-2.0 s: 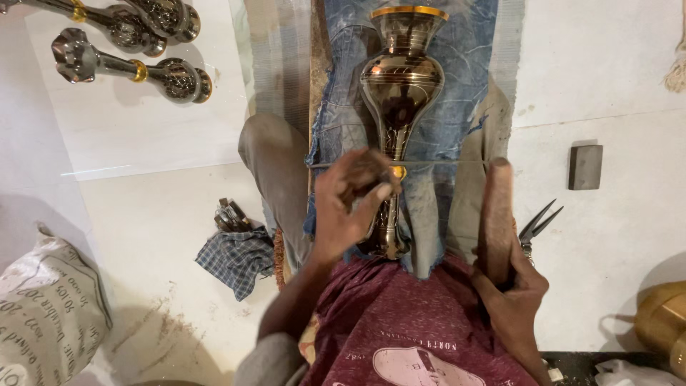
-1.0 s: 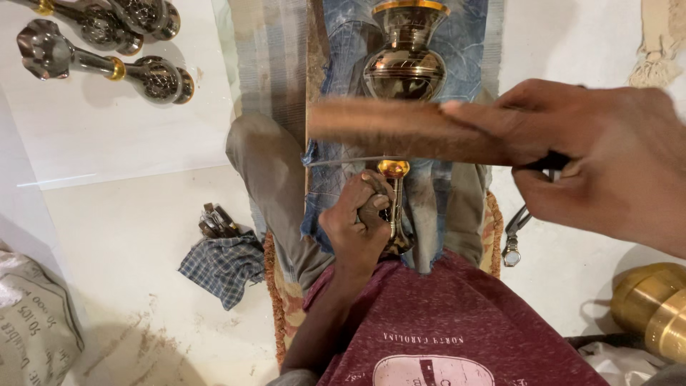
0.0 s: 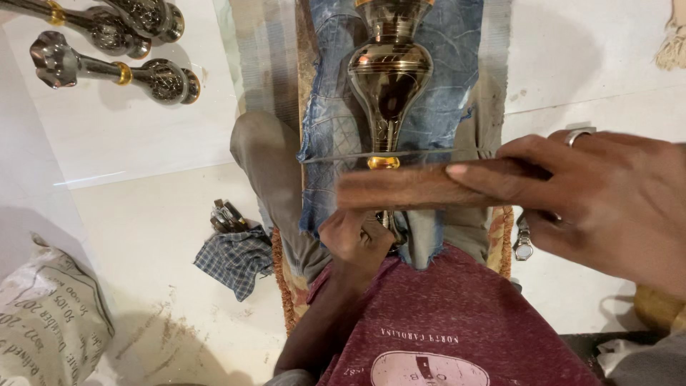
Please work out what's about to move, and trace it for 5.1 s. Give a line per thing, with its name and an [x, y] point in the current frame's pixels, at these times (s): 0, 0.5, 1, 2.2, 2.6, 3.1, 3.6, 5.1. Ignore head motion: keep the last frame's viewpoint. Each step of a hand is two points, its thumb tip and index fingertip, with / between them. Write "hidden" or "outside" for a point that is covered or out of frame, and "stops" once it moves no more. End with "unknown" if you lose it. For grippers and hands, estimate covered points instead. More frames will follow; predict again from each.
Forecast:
wooden mallet stick: [439, 186] [508, 160] [481, 196] [424, 164] [436, 184] [528, 177] [471, 260] [487, 182]
small metal chisel: [388, 183] [397, 184] [381, 191] [381, 205] [401, 197] [426, 187] [310, 188] [375, 158]
left hand: [374, 214]/[377, 187] [385, 215]/[401, 171] [379, 201]/[391, 171] [371, 217]/[369, 187] [382, 224]/[384, 206] [401, 219]/[421, 186] [330, 177]/[317, 166] [386, 171]/[382, 142]
right hand: [527, 207]/[473, 166] [542, 217]/[501, 172] [503, 239]/[505, 189] [529, 195]/[459, 163] [525, 204]/[467, 166] [527, 224]/[525, 185] [455, 266]/[459, 244] [460, 225]/[467, 208]

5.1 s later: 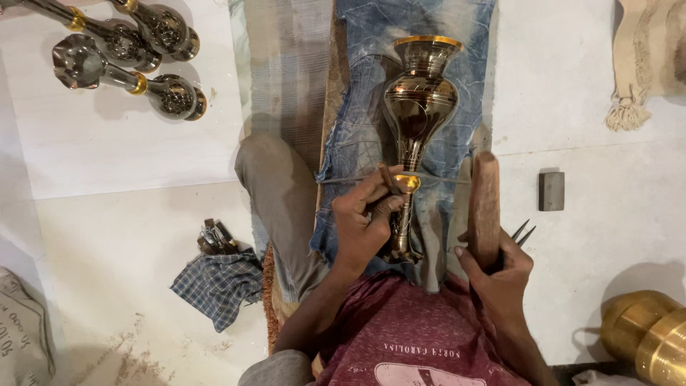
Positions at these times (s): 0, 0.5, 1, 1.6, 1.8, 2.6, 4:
wooden mallet stick: [485, 212] [459, 166] [461, 156] [434, 138] [433, 127] [495, 152] [470, 173]
small metal chisel: [390, 182] [404, 186] [397, 193] [395, 187] [397, 187] [415, 184] [397, 192]
left hand: [399, 195]/[398, 168] [389, 196]/[407, 172] [389, 194]/[399, 182] [394, 191]/[395, 176] [392, 189]/[397, 176] [395, 204]/[417, 177] [381, 202]/[395, 174]
right hand: [459, 251]/[466, 236] [484, 210]/[484, 161] [529, 173]/[461, 140] [503, 171]/[441, 129] [508, 170]/[447, 121] [519, 209]/[506, 177] [486, 219]/[503, 174]

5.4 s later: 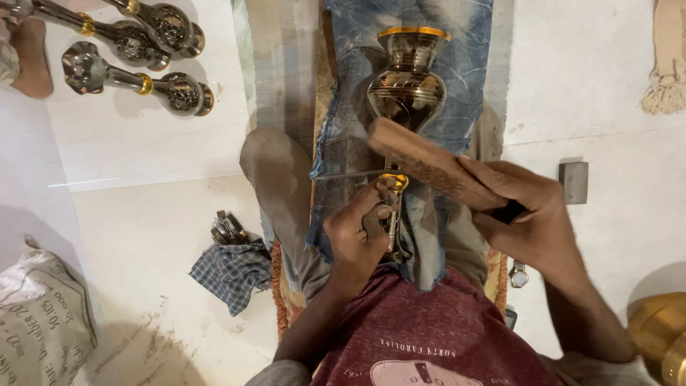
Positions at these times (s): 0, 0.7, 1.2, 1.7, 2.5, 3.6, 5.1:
wooden mallet stick: [442, 168] [475, 185] [501, 180] [435, 164] [505, 191] [504, 208] [504, 208]
small metal chisel: [385, 193] [412, 192] [410, 193] [383, 200] [361, 189] [331, 191] [342, 208]
left hand: [372, 206]/[384, 179] [388, 219]/[407, 187] [382, 212]/[412, 186] [380, 216]/[379, 194] [368, 200]/[365, 181] [334, 197]/[343, 186] [349, 210]/[349, 196]
right hand: [479, 220]/[465, 162] [506, 224]/[498, 173] [509, 228]/[518, 178] [506, 174]/[439, 128] [499, 209]/[519, 184] [415, 254]/[421, 244] [399, 234]/[401, 236]

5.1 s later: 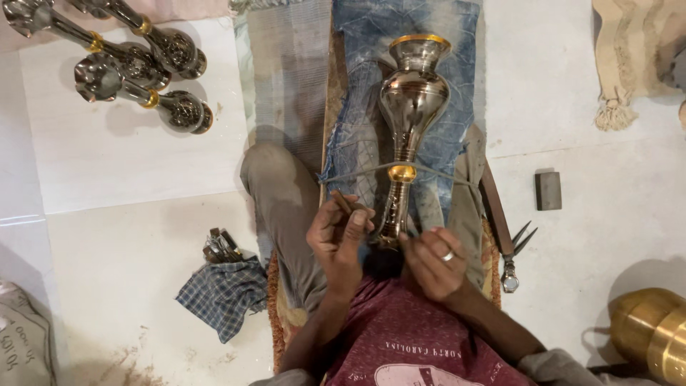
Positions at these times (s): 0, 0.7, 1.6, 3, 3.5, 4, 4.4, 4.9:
wooden mallet stick: [495, 209] [495, 209] [512, 130] [473, 169] [482, 233] [485, 169] [448, 132] [427, 154]
small metal chisel: [350, 210] [347, 165] [394, 180] [414, 180] [435, 199] [426, 183] [395, 183] [390, 201]
left hand: [357, 212]/[356, 199] [362, 181]/[354, 154] [389, 188]/[392, 163] [396, 195]/[422, 172] [419, 200]/[444, 197] [394, 199]/[421, 178] [385, 188]/[396, 181] [384, 199]/[393, 192]
right hand: [401, 238]/[404, 240] [369, 257]/[370, 256] [499, 193]/[515, 137] [522, 219]/[499, 168] [467, 278]/[481, 252] [510, 226]/[514, 173] [499, 186]/[469, 124] [513, 172]/[430, 152]

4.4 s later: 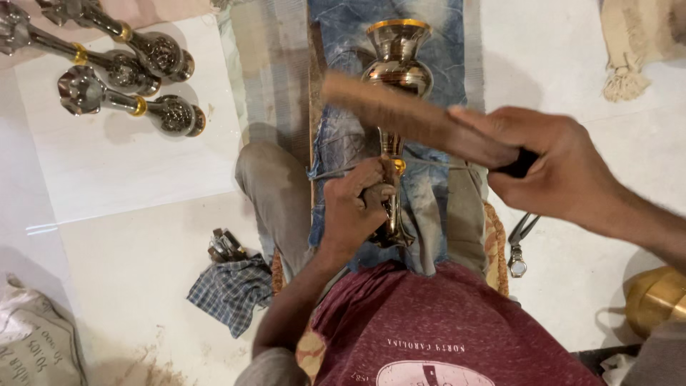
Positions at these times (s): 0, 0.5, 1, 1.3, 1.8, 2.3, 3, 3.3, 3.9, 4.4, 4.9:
wooden mallet stick: [427, 123] [405, 149] [412, 127] [473, 100] [490, 179] [497, 197] stops
small metal chisel: [386, 175] [381, 194] [381, 188] [350, 181] [342, 178] [343, 180] [333, 68] [322, 70] [480, 151] [462, 106] [449, 52]
gray sharpening stone: [555, 169] [555, 169] [555, 169] [555, 169] [555, 169] [554, 162] [432, 20] [417, 28] [421, 31] [428, 41] [434, 38]
blue denim cloth: [361, 139] [361, 139] [361, 139] [361, 139] [361, 139] [361, 139] [415, 138] stops
left hand: [377, 181]/[388, 173] [375, 192]/[383, 186] [376, 195]/[376, 178] [366, 185]/[356, 173] [357, 183]/[348, 172] [352, 190]/[351, 178] [352, 64]/[332, 73] [338, 67]/[317, 81] [454, 122]/[460, 124] [401, 52]/[428, 8] [413, 52]/[433, 2]
right hand: [491, 173]/[454, 112] [503, 158]/[417, 142] [501, 160]/[440, 107] [499, 159]/[504, 111] [482, 194]/[496, 177] [532, 159]/[547, 163] [415, 46]/[437, 2] [408, 61]/[432, 22] [457, 157]/[450, 123] [470, 123]/[466, 114] [460, 79]/[450, 36]

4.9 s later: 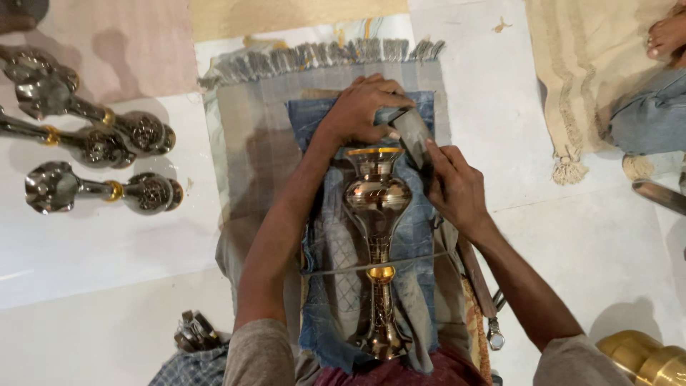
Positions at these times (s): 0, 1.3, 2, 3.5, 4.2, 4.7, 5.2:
small metal chisel: [429, 150] [432, 155] [430, 149] [425, 147] [422, 150] [415, 148] [405, 135]
right hand: [439, 172]/[429, 139] [446, 177]/[430, 135] [440, 175]/[427, 138] [434, 175]/[422, 139] [430, 170]/[418, 137] [422, 172]/[417, 134] [417, 169]/[412, 142]

